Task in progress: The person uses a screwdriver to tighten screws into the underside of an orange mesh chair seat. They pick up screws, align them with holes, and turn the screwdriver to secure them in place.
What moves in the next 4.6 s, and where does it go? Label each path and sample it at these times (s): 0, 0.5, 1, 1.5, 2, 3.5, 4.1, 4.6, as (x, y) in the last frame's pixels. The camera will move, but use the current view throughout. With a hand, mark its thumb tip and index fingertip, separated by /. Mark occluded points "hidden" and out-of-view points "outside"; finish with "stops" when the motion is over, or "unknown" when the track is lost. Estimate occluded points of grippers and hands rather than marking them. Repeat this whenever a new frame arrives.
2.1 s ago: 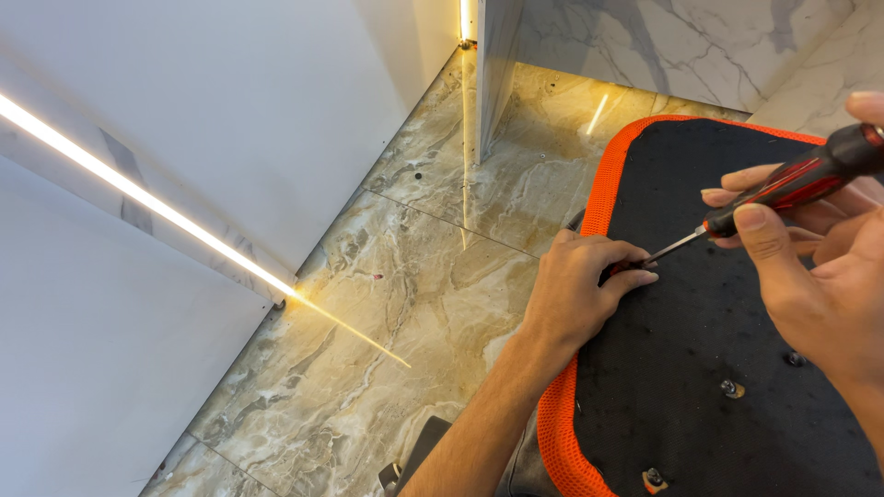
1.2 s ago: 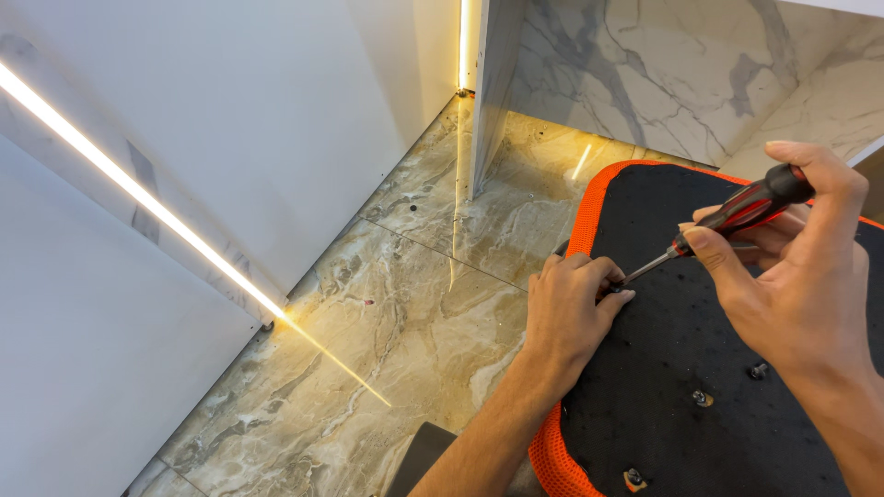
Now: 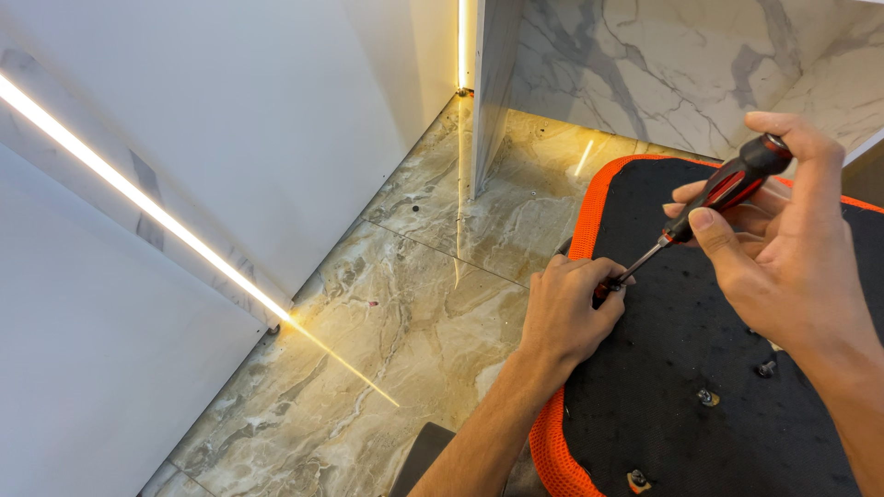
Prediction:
red and black screwdriver: (711, 197) (709, 206) (713, 209) (715, 208) (718, 212) (729, 219) (733, 220) (716, 208)
left hand: (622, 291)/(624, 282) (627, 294)/(613, 279) (630, 299)/(612, 283) (643, 319)/(599, 255) (642, 318)/(599, 255) (643, 318)/(603, 256) (637, 317)/(605, 260) (637, 314)/(575, 252)
right hand: (692, 213)/(748, 122) (687, 214)/(759, 133) (690, 208)/(766, 136) (697, 216)/(769, 132) (692, 217)/(765, 146) (712, 226)/(795, 150) (715, 222)/(789, 148) (702, 222)/(763, 143)

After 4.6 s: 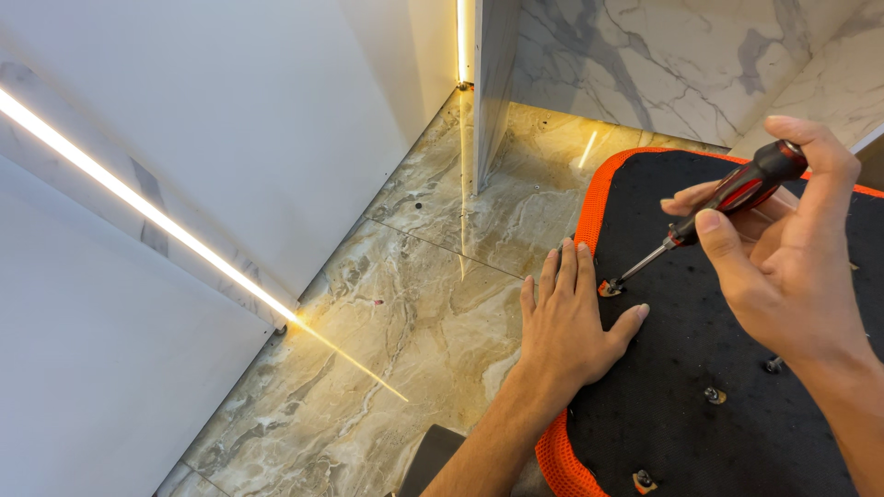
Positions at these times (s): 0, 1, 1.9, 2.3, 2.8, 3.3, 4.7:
red and black screwdriver: (718, 204) (734, 205) (735, 208) (749, 218) (724, 203) (722, 212) (720, 204)
left hand: (641, 311)/(576, 248) (641, 313)/(578, 250) (640, 313)/(579, 249) (640, 313)/(577, 250) (640, 313)/(605, 254) (641, 310)/(621, 253) (640, 309)/(576, 247)
right hand: (705, 218)/(766, 136) (725, 205)/(789, 125) (722, 212)/(799, 143) (734, 211)/(817, 142) (704, 212)/(765, 126) (700, 219)/(773, 148) (708, 210)/(773, 137)

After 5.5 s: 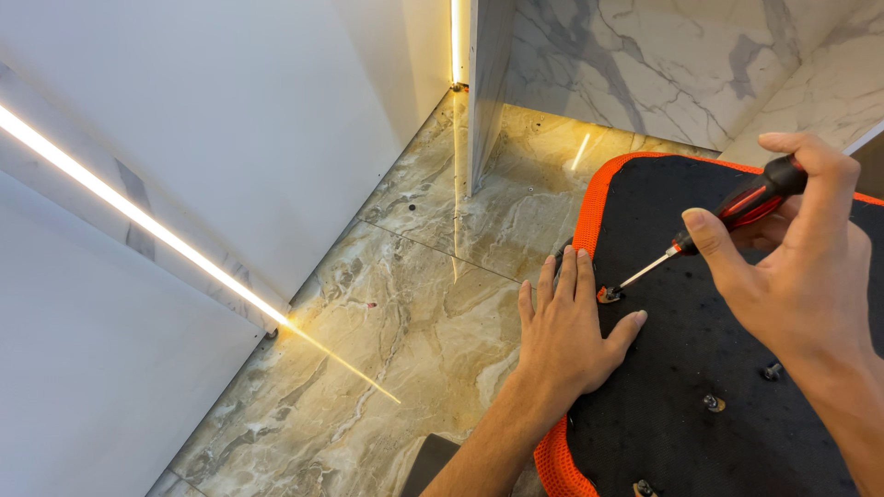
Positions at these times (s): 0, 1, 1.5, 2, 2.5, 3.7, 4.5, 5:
red and black screwdriver: (724, 218) (726, 215) (738, 227) (731, 221) (726, 220) (731, 238) (712, 225) (699, 238)
left hand: (639, 320)/(575, 258) (640, 322)/(587, 256) (641, 321)/(590, 256) (641, 322)/(590, 256) (611, 302)/(606, 278) (625, 294)/(616, 285) (621, 305)/(628, 280) (618, 307)/(619, 285)
right hand: (704, 214)/(781, 145) (714, 221)/(780, 146) (725, 225)/(790, 158) (720, 227)/(786, 148) (718, 224)/(788, 144) (787, 225)/(722, 201) (785, 201)/(729, 184) (743, 205)/(721, 191)

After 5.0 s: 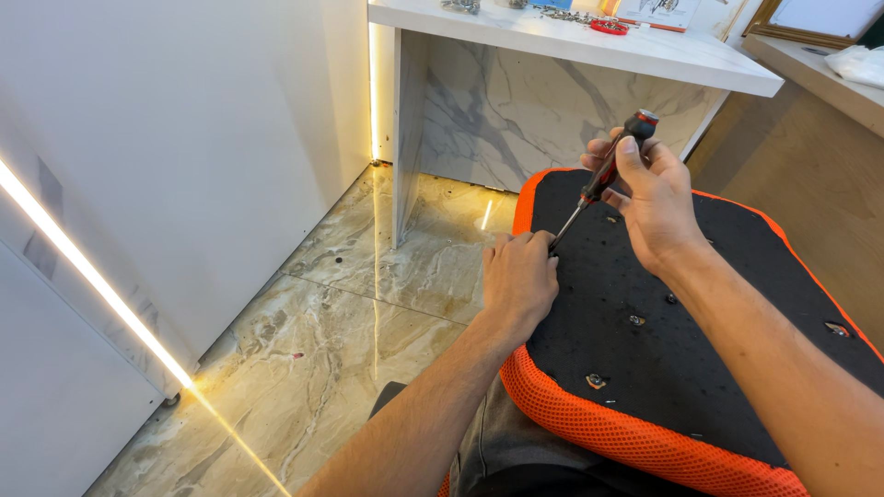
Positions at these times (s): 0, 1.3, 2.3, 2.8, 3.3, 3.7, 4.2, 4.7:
red and black screwdriver: (605, 175) (596, 169) (606, 174) (596, 161) (575, 162) (593, 158) (575, 157) (570, 167)
left hand: (554, 261)/(551, 245) (580, 276)/(536, 241) (585, 281)/(530, 241) stops
right hand: (630, 138)/(613, 139) (592, 160)/(621, 89) (594, 165)/(646, 106) (594, 164)/(629, 100) (560, 165)/(596, 95) (588, 162)/(626, 103) (565, 162)/(591, 94) (559, 169)/(584, 99)

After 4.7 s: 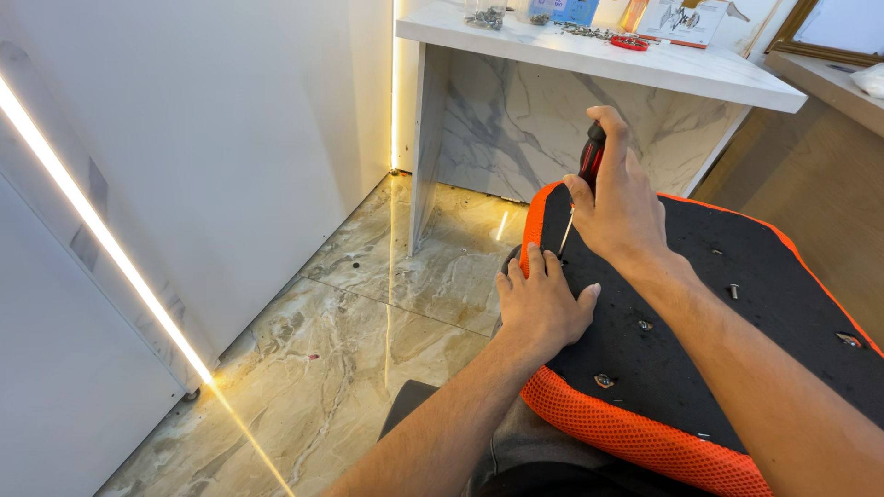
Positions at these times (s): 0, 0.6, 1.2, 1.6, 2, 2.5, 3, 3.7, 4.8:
red and black screwdriver: (583, 177) (601, 177) (597, 182) (585, 179) (616, 181) (618, 184) (611, 180) (606, 175) (622, 188)
right hand: (572, 179)/(598, 113) (590, 178)/(621, 105) (580, 184)/(624, 121) (569, 183)/(599, 117) (600, 182)/(647, 120) (611, 182)/(648, 126) (602, 184)/(638, 124) (596, 172)/(630, 114) (599, 197)/(659, 138)

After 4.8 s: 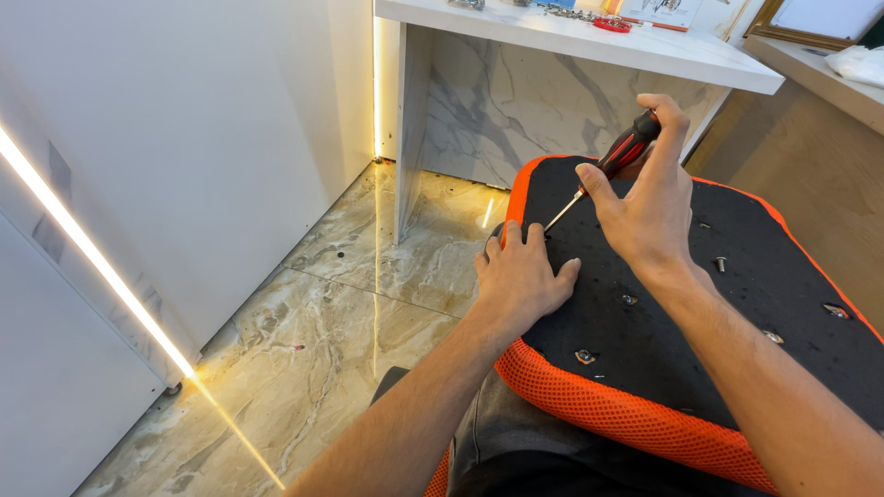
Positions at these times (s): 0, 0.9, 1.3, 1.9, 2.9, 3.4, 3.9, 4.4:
red and black screwdriver: (609, 163) (608, 166) (588, 165) (606, 170) (641, 201) (634, 192) (597, 175) (602, 175)
right hand: (587, 173)/(647, 109) (599, 174)/(643, 99) (577, 179)/(605, 103) (585, 179)/(645, 107) (640, 189)/(703, 152) (626, 195)/(691, 137) (581, 182)/(632, 115) (590, 177)/(641, 118)

